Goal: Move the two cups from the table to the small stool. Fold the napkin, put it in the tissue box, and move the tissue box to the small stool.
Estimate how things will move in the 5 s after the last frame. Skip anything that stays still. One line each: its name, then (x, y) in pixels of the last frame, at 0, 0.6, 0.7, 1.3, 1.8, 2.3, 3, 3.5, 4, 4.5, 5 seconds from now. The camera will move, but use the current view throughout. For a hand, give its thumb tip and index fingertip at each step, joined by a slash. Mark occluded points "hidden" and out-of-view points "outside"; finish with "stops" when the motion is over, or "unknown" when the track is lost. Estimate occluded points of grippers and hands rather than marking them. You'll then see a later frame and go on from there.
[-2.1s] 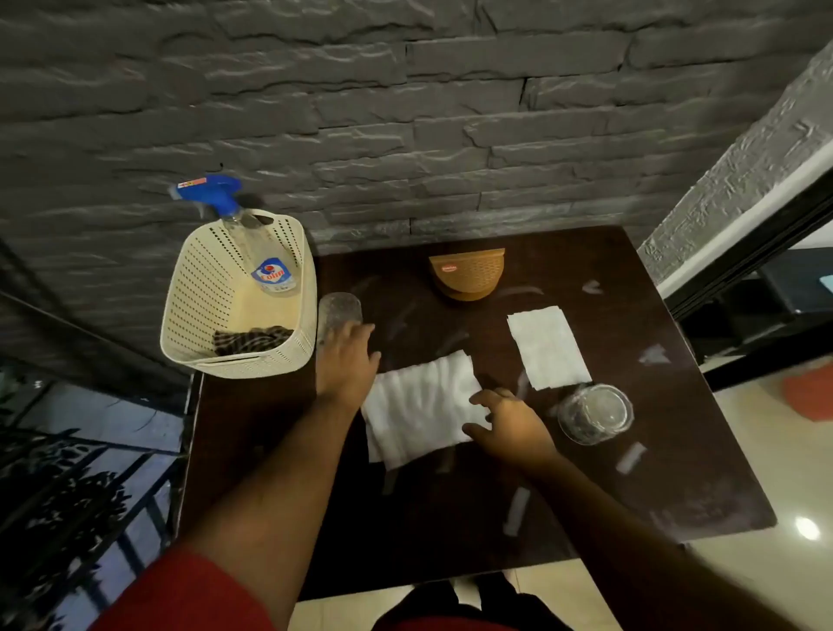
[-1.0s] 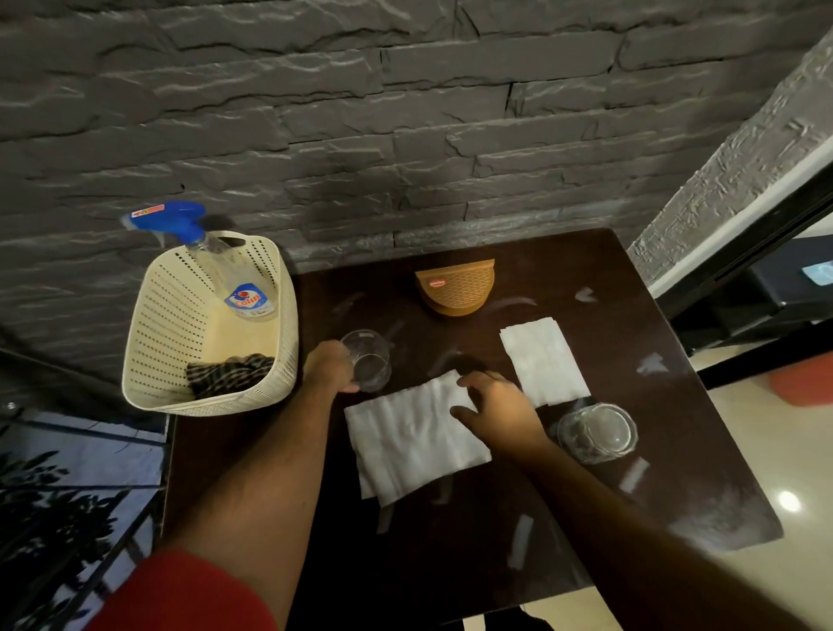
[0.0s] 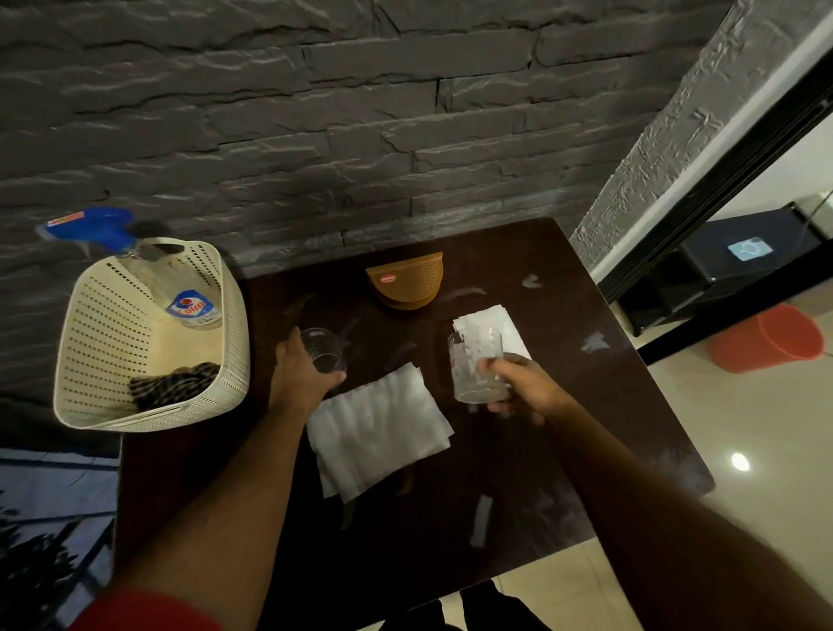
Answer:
clear glass cup: (320, 353) (319, 354) (317, 355) (307, 389) (230, 604) outside outside outside outside outside hidden
clear patterned glass cup: (478, 366) (481, 396) (481, 398) (461, 380) (347, 478) outside outside outside outside outside hidden
left hand: (345, 375)/(292, 328) (347, 375)/(285, 337) (346, 374)/(285, 343) (343, 403)/(278, 380) (290, 618)/outside outside outside outside outside outside (401, 531)/(395, 527)
right hand: (476, 370)/(479, 369) (462, 424)/(494, 384) (466, 428)/(497, 383) (449, 413)/(469, 357) (350, 536)/(339, 456) outside outside outside outside outside (491, 507)/(494, 503)

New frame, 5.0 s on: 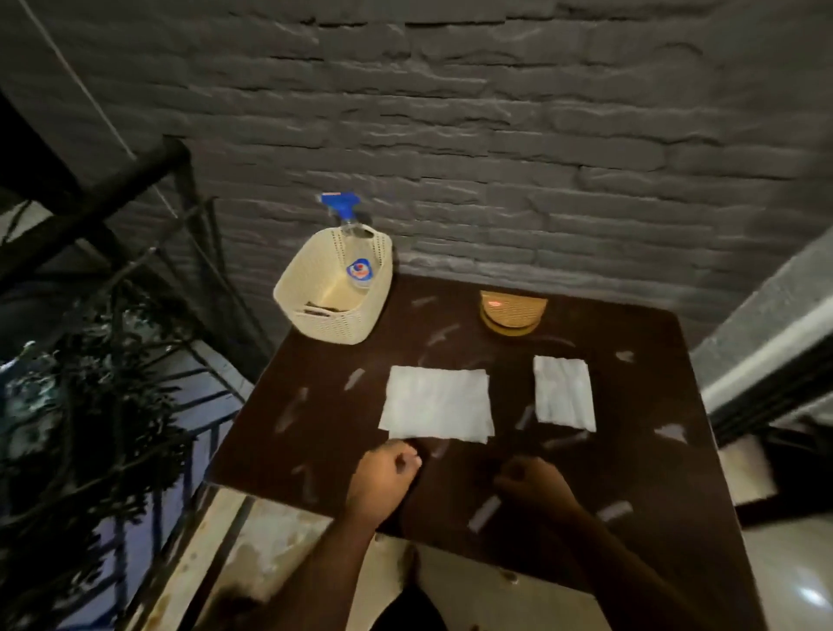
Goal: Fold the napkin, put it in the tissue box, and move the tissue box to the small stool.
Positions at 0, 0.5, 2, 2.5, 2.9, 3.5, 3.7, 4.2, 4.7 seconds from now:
large white napkin: (437, 403) (439, 400) (484, 392) (491, 385) (495, 373) (495, 373) (495, 373) (495, 373) (478, 384)
small folded white napkin: (564, 392) (564, 392) (563, 383) (558, 391) (565, 365) (493, 383) (501, 390) (487, 458) (502, 433)
left hand: (418, 457)/(415, 456) (409, 404)/(385, 387) (432, 413)/(415, 406) (450, 402)/(425, 403) (427, 384)/(418, 375) (490, 361)/(493, 373) (499, 356)/(494, 379) (477, 449)/(474, 440) (441, 409)/(429, 400)
right hand: (494, 485)/(498, 486) (485, 433)/(487, 440) (544, 406)/(551, 405) (571, 399)/(589, 405) (573, 369)/(580, 363) (520, 369)/(529, 378) (507, 376)/(511, 388) (502, 451)/(506, 449) (522, 437)/(528, 432)

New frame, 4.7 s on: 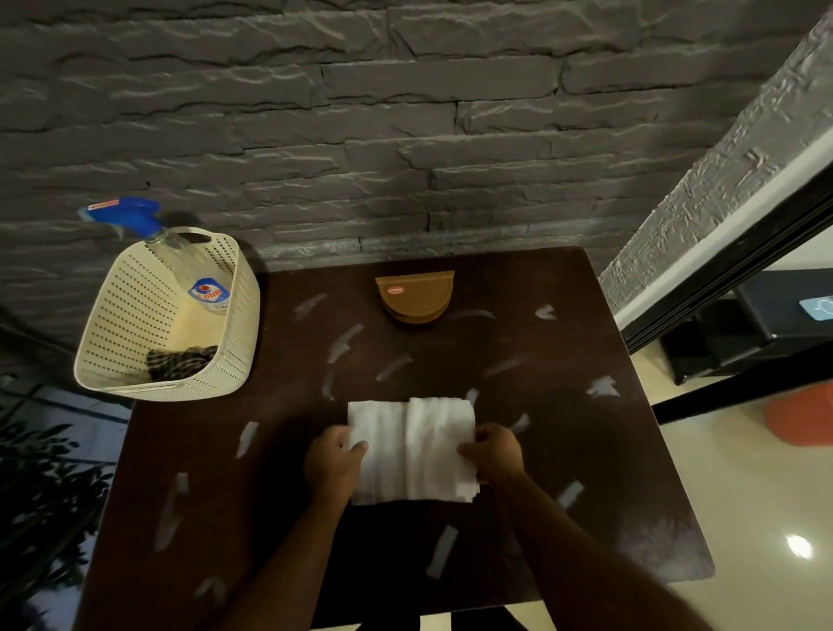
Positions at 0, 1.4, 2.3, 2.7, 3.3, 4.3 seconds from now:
large white napkin: (397, 450) (446, 442) (442, 451) stops
brown semicircular tissue holder: (415, 295) (415, 295) (415, 295) (415, 295) (423, 294) (438, 367)
left hand: (365, 445)/(349, 435) (460, 440)/(451, 419) (425, 475)/(430, 419) (433, 426)/(429, 385) (403, 323)/(406, 275) (411, 354)/(404, 338)
right hand: (462, 450)/(467, 440) (479, 453)/(473, 442) (452, 487)/(452, 418) (439, 433)/(448, 395) (442, 307)/(435, 277) (467, 348)/(457, 342)

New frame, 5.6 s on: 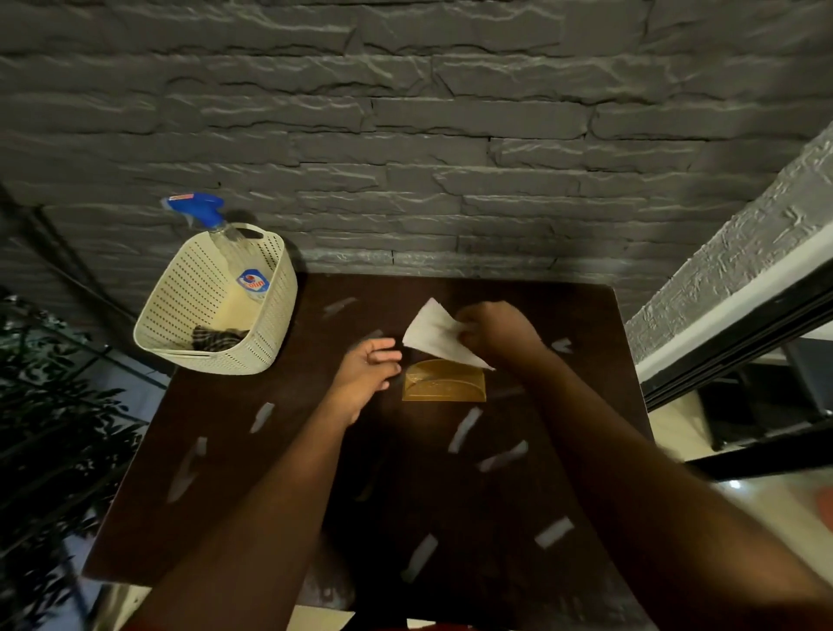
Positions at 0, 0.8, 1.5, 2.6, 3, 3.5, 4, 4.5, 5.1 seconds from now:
large white napkin: (440, 334) (439, 375) (446, 375) (438, 406) (427, 409) (367, 429) outside outside outside
brown semicircular tissue holder: (444, 383) (437, 382) (446, 380) (433, 412) (422, 417) (366, 447) outside outside outside
left hand: (399, 368)/(395, 345) (414, 381)/(421, 345) (428, 385)/(427, 336) (417, 412)/(423, 381) (404, 416)/(410, 382) (336, 461)/(327, 422) outside outside outside
right hand: (462, 331)/(456, 321) (461, 379)/(457, 363) (460, 381)/(461, 342) (458, 413)/(461, 392) (447, 419)/(448, 393) (389, 437)/(374, 408) outside outside outside

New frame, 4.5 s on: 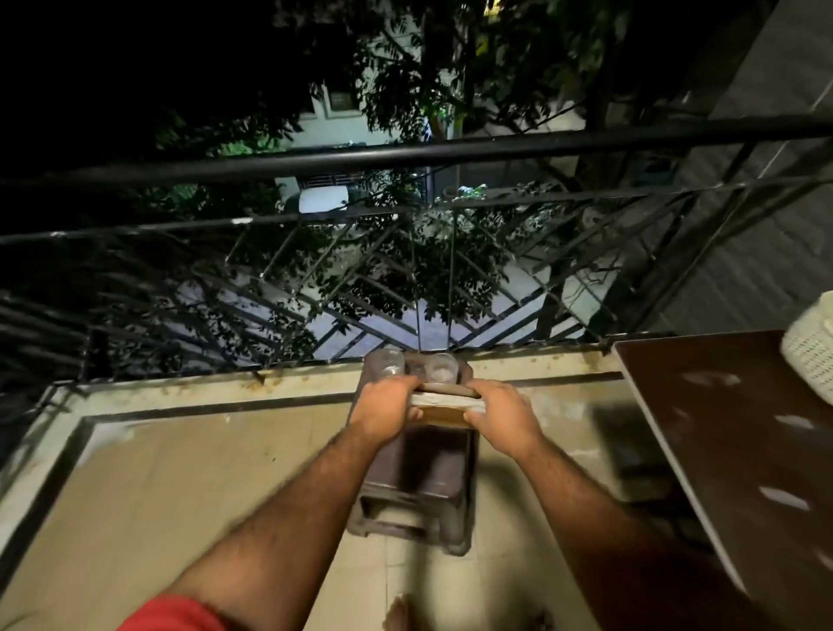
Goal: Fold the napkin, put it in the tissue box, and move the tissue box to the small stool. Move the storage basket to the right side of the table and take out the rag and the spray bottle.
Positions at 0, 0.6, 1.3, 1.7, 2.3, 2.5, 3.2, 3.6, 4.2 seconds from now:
large white napkin: (445, 401) (402, 409) (405, 413) (425, 416) (425, 416) (425, 416) hidden hidden hidden
brown semicircular tissue holder: (444, 409) (400, 413) (404, 415) (420, 411) hidden hidden hidden hidden hidden
left hand: (418, 413)/(422, 383) (382, 419)/(385, 397) (396, 423)/(391, 389) (436, 383)/(433, 359) (728, 440)/(728, 421) outside outside outside outside
right hand: (464, 414)/(462, 384) (415, 401)/(432, 368) (414, 422)/(422, 388) (455, 381)/(463, 363) (764, 459)/(779, 452) outside outside outside outside

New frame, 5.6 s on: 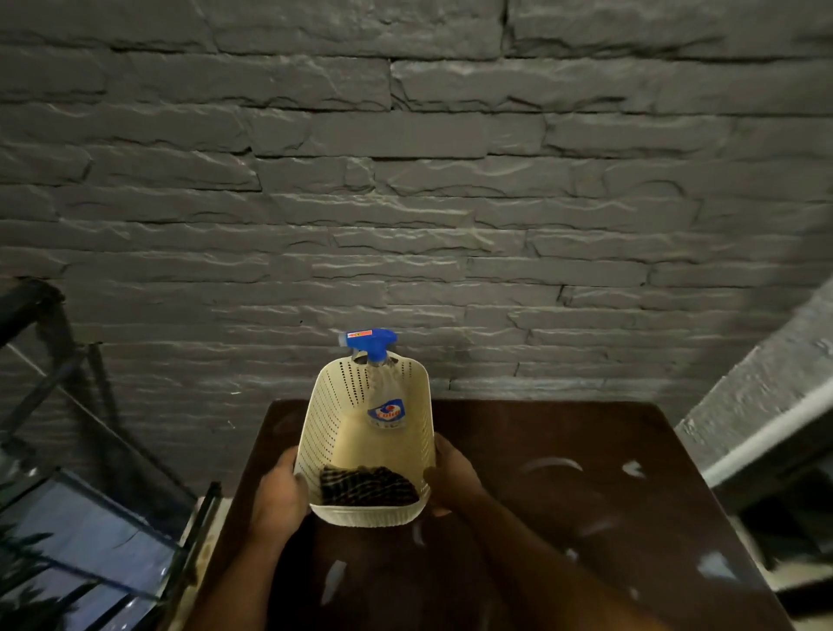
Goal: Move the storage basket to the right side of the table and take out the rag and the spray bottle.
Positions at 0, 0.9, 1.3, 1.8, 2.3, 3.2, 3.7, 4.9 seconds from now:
cream perforated plastic basket: (367, 442) (636, 497) (732, 565) (775, 622) outside outside outside outside
clear spray bottle with blue trigger: (383, 385) (676, 440) (768, 501) (801, 554) (818, 585) outside outside outside
dark checkered rag: (367, 487) (676, 568) outside outside outside outside outside outside
left hand: (297, 477)/(307, 448) (574, 528)/(578, 498) (679, 604)/(675, 577) outside outside outside outside (784, 620)/(754, 597)
right hand: (423, 470)/(421, 439) (736, 553)/(724, 520) outside/(827, 582) outside outside outside outside outside/(772, 627)

